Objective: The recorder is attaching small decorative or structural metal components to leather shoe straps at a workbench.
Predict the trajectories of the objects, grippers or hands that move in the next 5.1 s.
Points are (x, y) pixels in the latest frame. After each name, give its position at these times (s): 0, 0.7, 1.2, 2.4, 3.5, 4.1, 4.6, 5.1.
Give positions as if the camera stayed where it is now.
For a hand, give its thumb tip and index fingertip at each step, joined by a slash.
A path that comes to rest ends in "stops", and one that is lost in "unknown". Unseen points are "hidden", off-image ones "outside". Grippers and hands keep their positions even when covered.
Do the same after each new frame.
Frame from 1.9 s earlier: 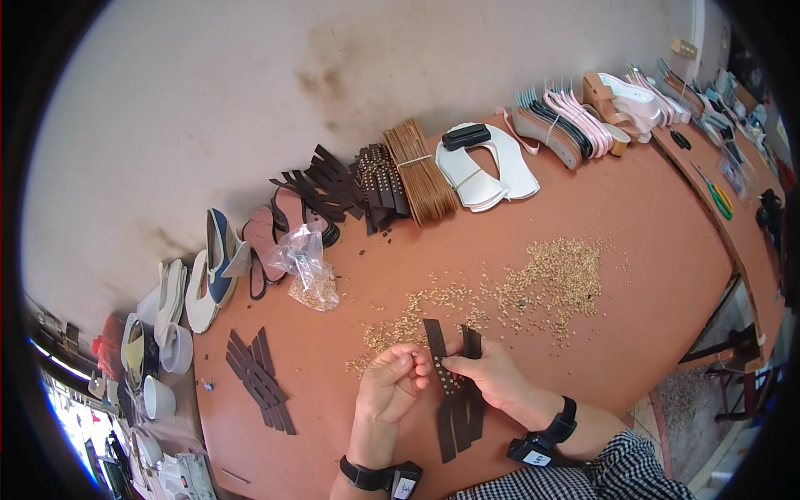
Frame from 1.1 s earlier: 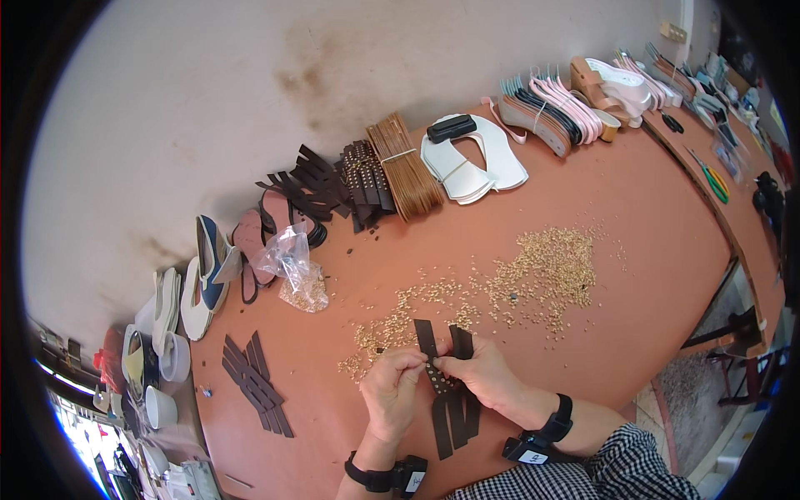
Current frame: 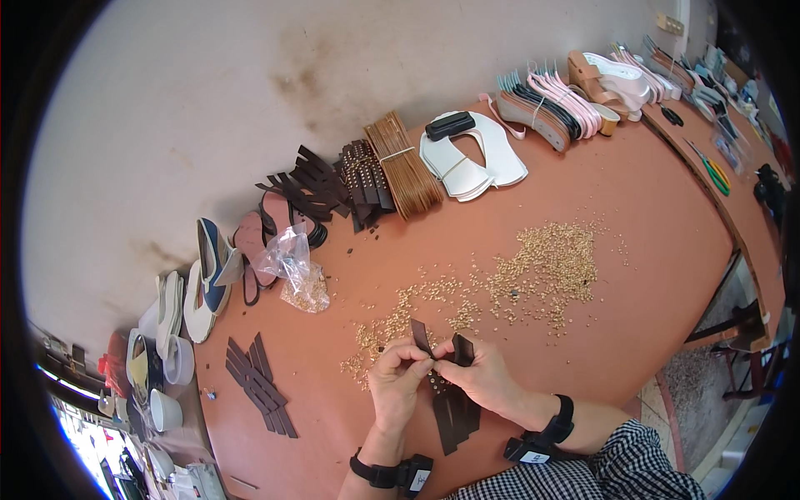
left hand: (430, 362)/(424, 357) (434, 355)/(417, 353) (434, 357)/(418, 349) (359, 339)/(362, 343) (431, 365)/(424, 359) (431, 362)/(425, 356) stops
right hand: (437, 363)/(434, 358) (442, 364)/(442, 358) (442, 366)/(444, 361) (441, 351)/(443, 343) (437, 363)/(437, 357) (438, 363)/(439, 358) (442, 361)/(444, 357) (443, 359)/(445, 356)

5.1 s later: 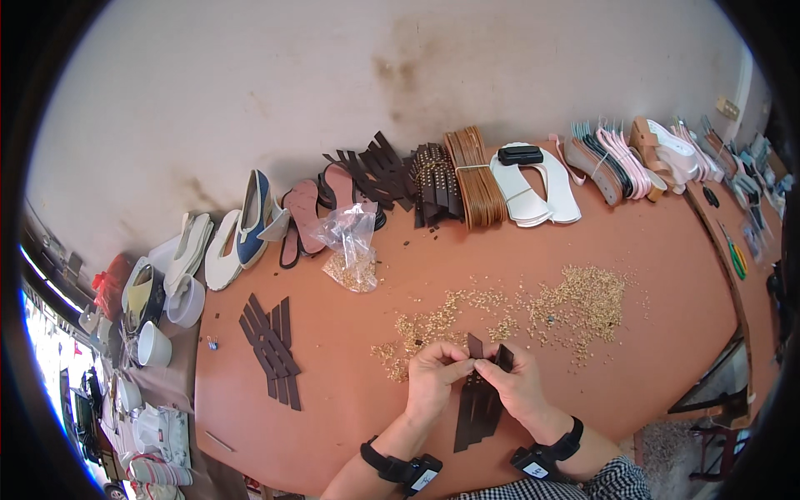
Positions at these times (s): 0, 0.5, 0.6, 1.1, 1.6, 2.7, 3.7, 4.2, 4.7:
left hand: (470, 363)/(462, 358) (464, 355)/(460, 351) (435, 343)/(433, 340) (390, 329)/(387, 332) (396, 332)/(396, 333) (464, 367)/(457, 360) (469, 369)/(462, 362) (469, 364)/(459, 357) (435, 346)/(431, 335)
right hand: (479, 362)/(481, 360) (477, 363)/(481, 361) (483, 361)/(486, 358) (472, 362)/(466, 355) (470, 360)/(465, 351) (477, 360)/(479, 351) (474, 371)/(470, 365) (476, 368)/(474, 360) (474, 362)/(477, 358)

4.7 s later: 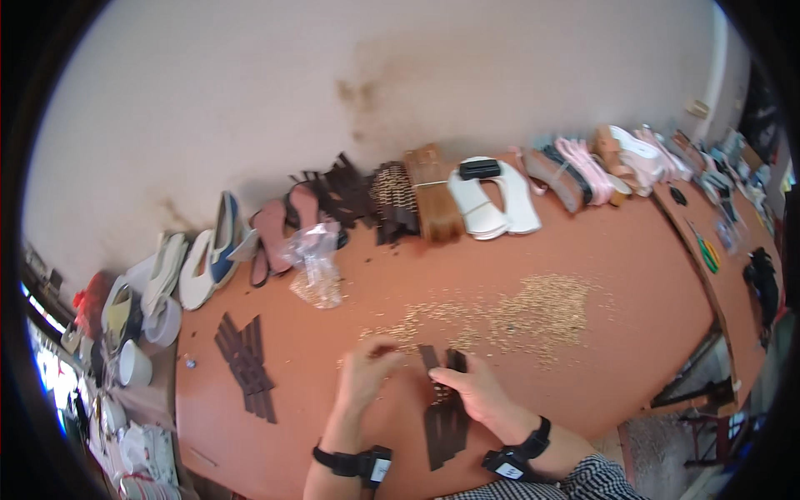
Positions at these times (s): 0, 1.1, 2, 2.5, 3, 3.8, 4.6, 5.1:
left hand: (396, 359)/(392, 349) (366, 347)/(361, 350) (421, 368)/(417, 364) (431, 380)/(418, 383) (424, 377)/(411, 376) (426, 379)/(422, 372) (422, 375)/(416, 359) (361, 355)/(355, 347)

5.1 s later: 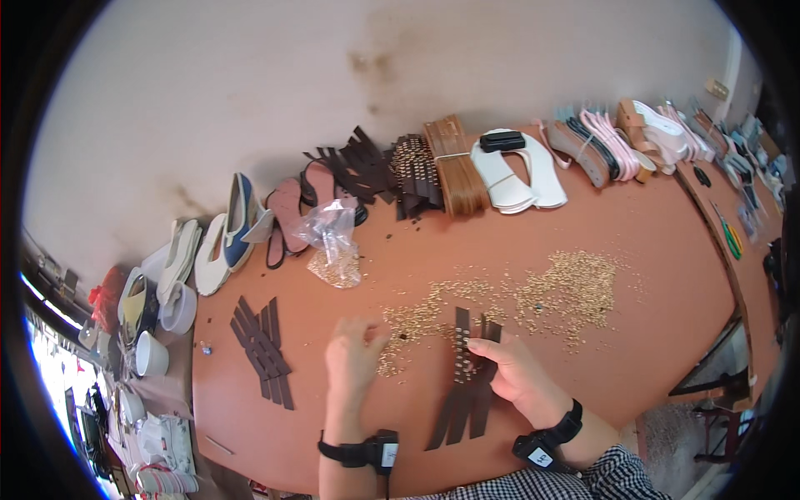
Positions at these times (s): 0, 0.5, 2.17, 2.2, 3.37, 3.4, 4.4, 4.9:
dark brown studded leather shoe strap: (470, 376) (459, 363) (458, 367) (457, 367) (462, 376) (462, 376) (460, 371) (461, 378)
left hand: (382, 337)/(376, 328) (377, 345)/(375, 341) (449, 362)/(443, 361) (450, 363)/(443, 361) (456, 364)/(454, 362) (456, 364)/(454, 362) (457, 365)/(450, 362) (456, 366)/(444, 362)
right hand: (471, 345)/(469, 338) (471, 338)/(463, 331) (463, 352)/(457, 341) (463, 353)/(456, 343) (465, 355)/(462, 346) (466, 355)/(463, 346) (467, 353)/(463, 349) (465, 354)/(459, 354)

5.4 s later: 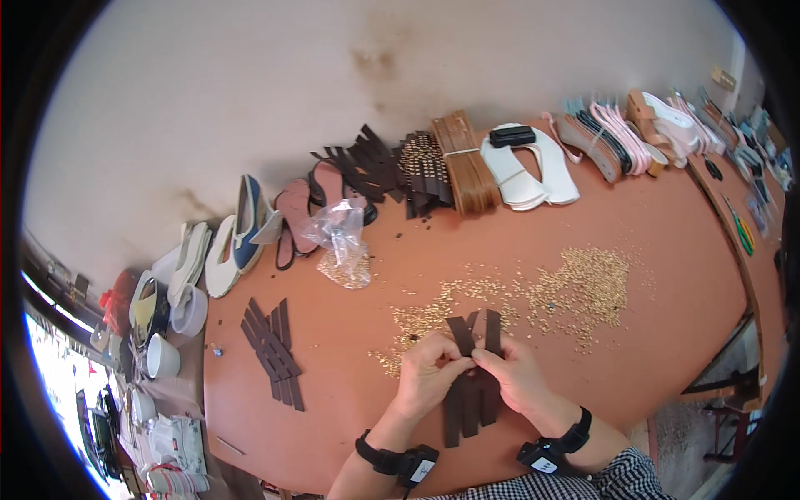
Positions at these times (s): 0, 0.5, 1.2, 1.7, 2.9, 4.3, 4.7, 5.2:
dark brown studded leather shoe strap: (471, 377) (478, 382) (470, 377) (471, 374) (485, 367) (466, 369) stops
left hand: (465, 362)/(455, 363) (477, 367)/(461, 364) (466, 367)/(449, 358) (467, 363)/(448, 360) (384, 345)/(382, 345) (460, 361)/(459, 355) stops

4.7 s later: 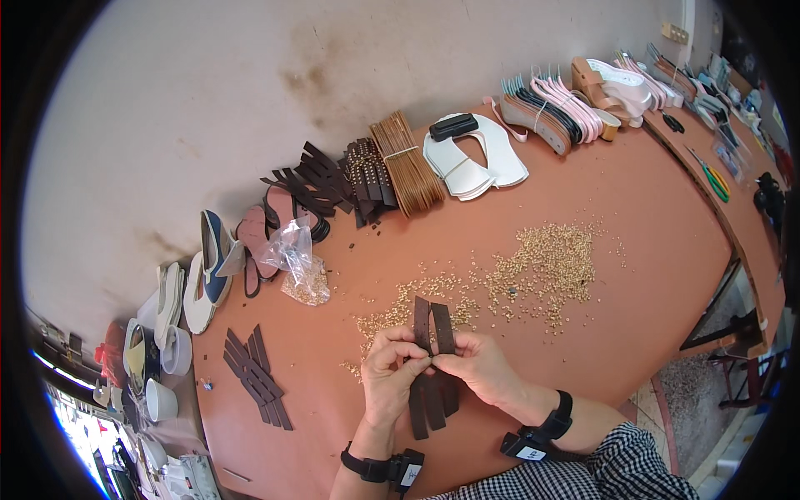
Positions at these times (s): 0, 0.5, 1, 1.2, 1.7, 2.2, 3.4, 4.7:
dark brown studded leather shoe strap: (432, 369) (435, 372) (431, 373) (435, 372) (433, 365) (433, 369) (428, 376) (440, 354)
left hand: (427, 359)/(424, 354) (428, 357)/(422, 353) (426, 355)/(415, 353) (427, 357)/(421, 353) (423, 355)/(420, 350) (426, 356)/(425, 352) (424, 358)/(401, 360) (362, 342)/(358, 327)
right hand: (434, 357)/(425, 352) (435, 355)/(428, 352) (434, 355)/(430, 353) (436, 357)/(431, 353) (437, 352)/(426, 344) (435, 357)/(427, 352) (434, 362)/(429, 359) (448, 339)/(441, 333)

